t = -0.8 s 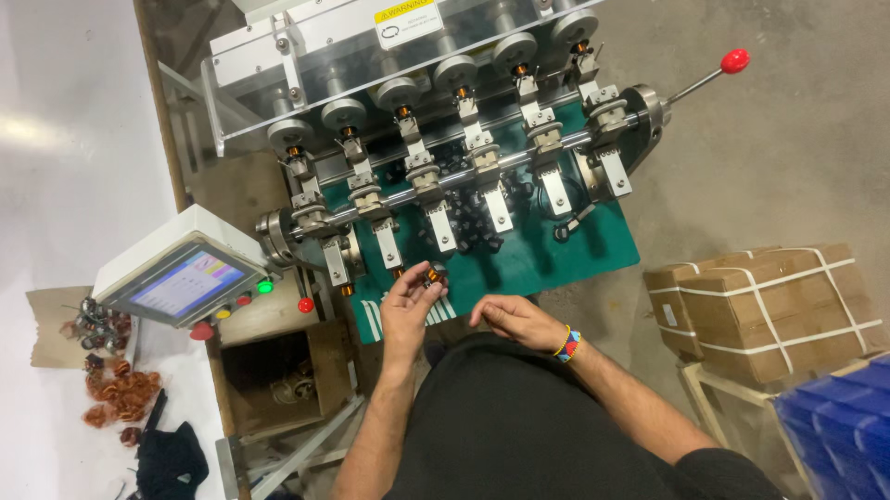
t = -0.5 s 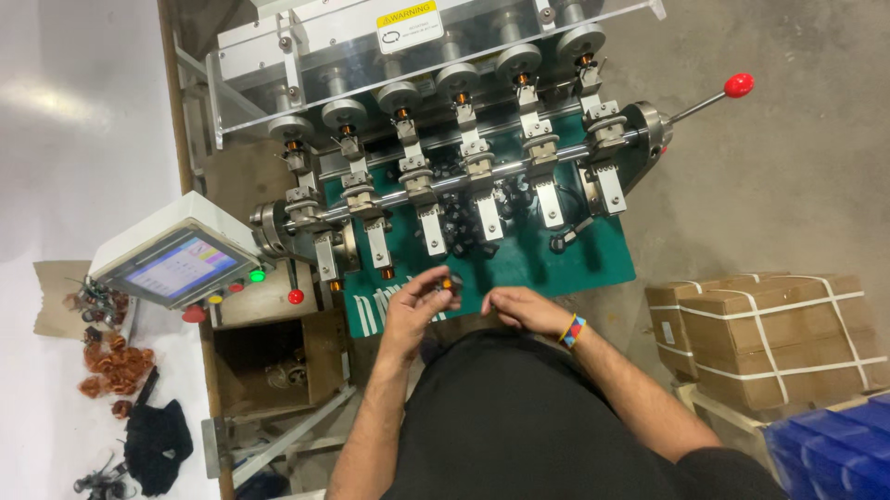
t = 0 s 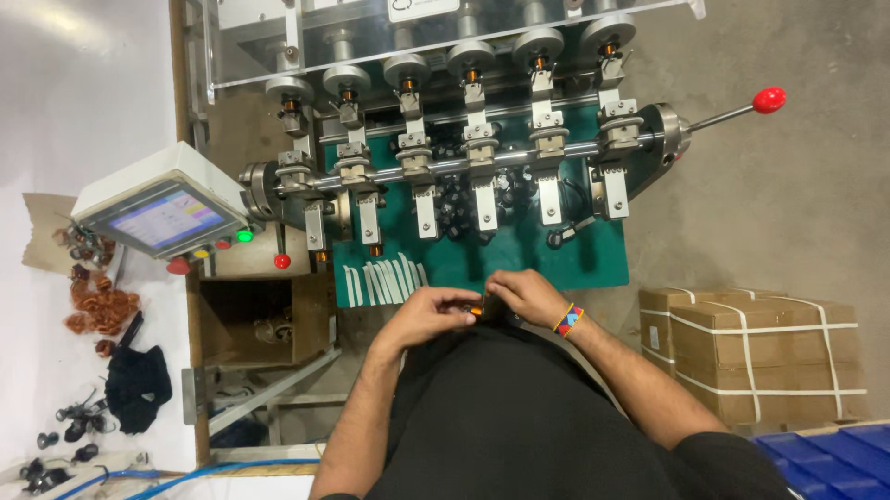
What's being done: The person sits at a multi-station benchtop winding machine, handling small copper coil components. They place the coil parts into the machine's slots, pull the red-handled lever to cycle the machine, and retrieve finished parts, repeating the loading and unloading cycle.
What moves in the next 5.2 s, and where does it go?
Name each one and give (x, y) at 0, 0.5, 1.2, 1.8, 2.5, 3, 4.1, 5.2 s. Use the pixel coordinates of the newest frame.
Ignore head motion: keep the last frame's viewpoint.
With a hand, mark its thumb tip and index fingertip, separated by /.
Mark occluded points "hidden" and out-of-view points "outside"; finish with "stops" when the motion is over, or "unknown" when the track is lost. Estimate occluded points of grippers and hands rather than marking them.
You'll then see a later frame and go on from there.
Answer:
black bobbin with copper winding: (481, 308) (429, 279) (373, 305) (421, 286) (473, 289) (544, 254) stops
black bobbin with copper winding: (375, 250) (375, 250) (375, 250) (375, 250) (375, 250) hidden (382, 306) (387, 318)
white tape strip: (423, 275) (423, 275) (399, 322) (439, 295) (472, 286) hidden hidden hidden
left hand: (470, 313)/(475, 291) (436, 289)/(428, 269) (381, 316)/(375, 294) (427, 298)/(428, 276) (467, 298)/(456, 259) (380, 239)/(361, 227) (398, 314)/(403, 286) (406, 327)/(398, 308)
right hand: (490, 287)/(487, 289) (447, 312)/(450, 319) (396, 314)/(397, 306) (441, 317)/(442, 321) (478, 305)/(473, 280) (537, 257)/(547, 240) (427, 274)/(432, 305) (427, 287)/(429, 269)

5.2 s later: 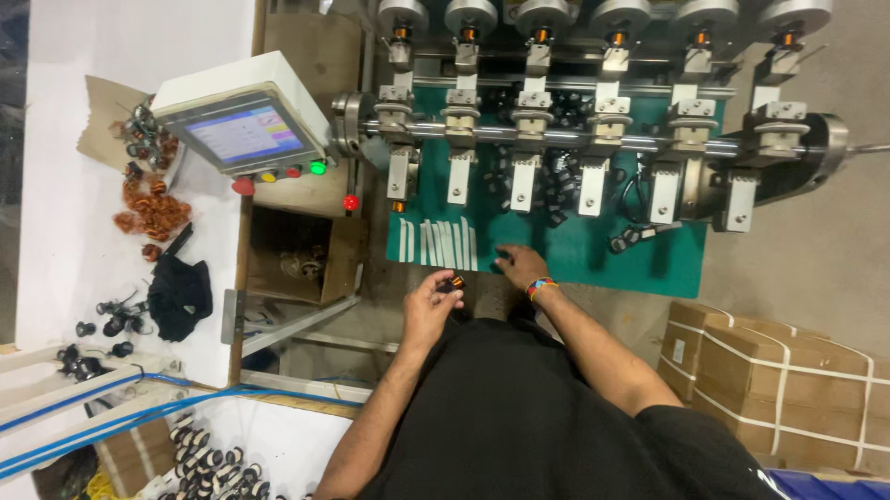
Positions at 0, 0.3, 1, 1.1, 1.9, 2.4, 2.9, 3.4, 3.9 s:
black bobbin with copper winding: (452, 283) (428, 289) (472, 276) (477, 269) (553, 282) (568, 277) (563, 253) stops
black bobbin with copper winding: (398, 206) (398, 206) (398, 206) (398, 206) (398, 206) (398, 206) (398, 206) (422, 262) (468, 240)
white tape strip: (473, 249) (473, 249) (490, 281) (492, 284) (541, 275) hidden hidden hidden hidden
left hand: (457, 293)/(452, 273) (439, 301)/(437, 281) (477, 283)/(491, 264) (483, 278)/(491, 258) (536, 292)/(537, 249) (499, 248)/(487, 238) (381, 198)/(382, 195) (413, 270)/(417, 249) (466, 253)/(477, 233)
right hand: (486, 257)/(489, 239) (464, 227)/(464, 224) (489, 301)/(489, 296) (492, 304)/(487, 308) (549, 273)/(548, 266) (561, 276)/(564, 267) (461, 247)/(462, 235) (442, 251)/(436, 277) (480, 273)/(472, 280)

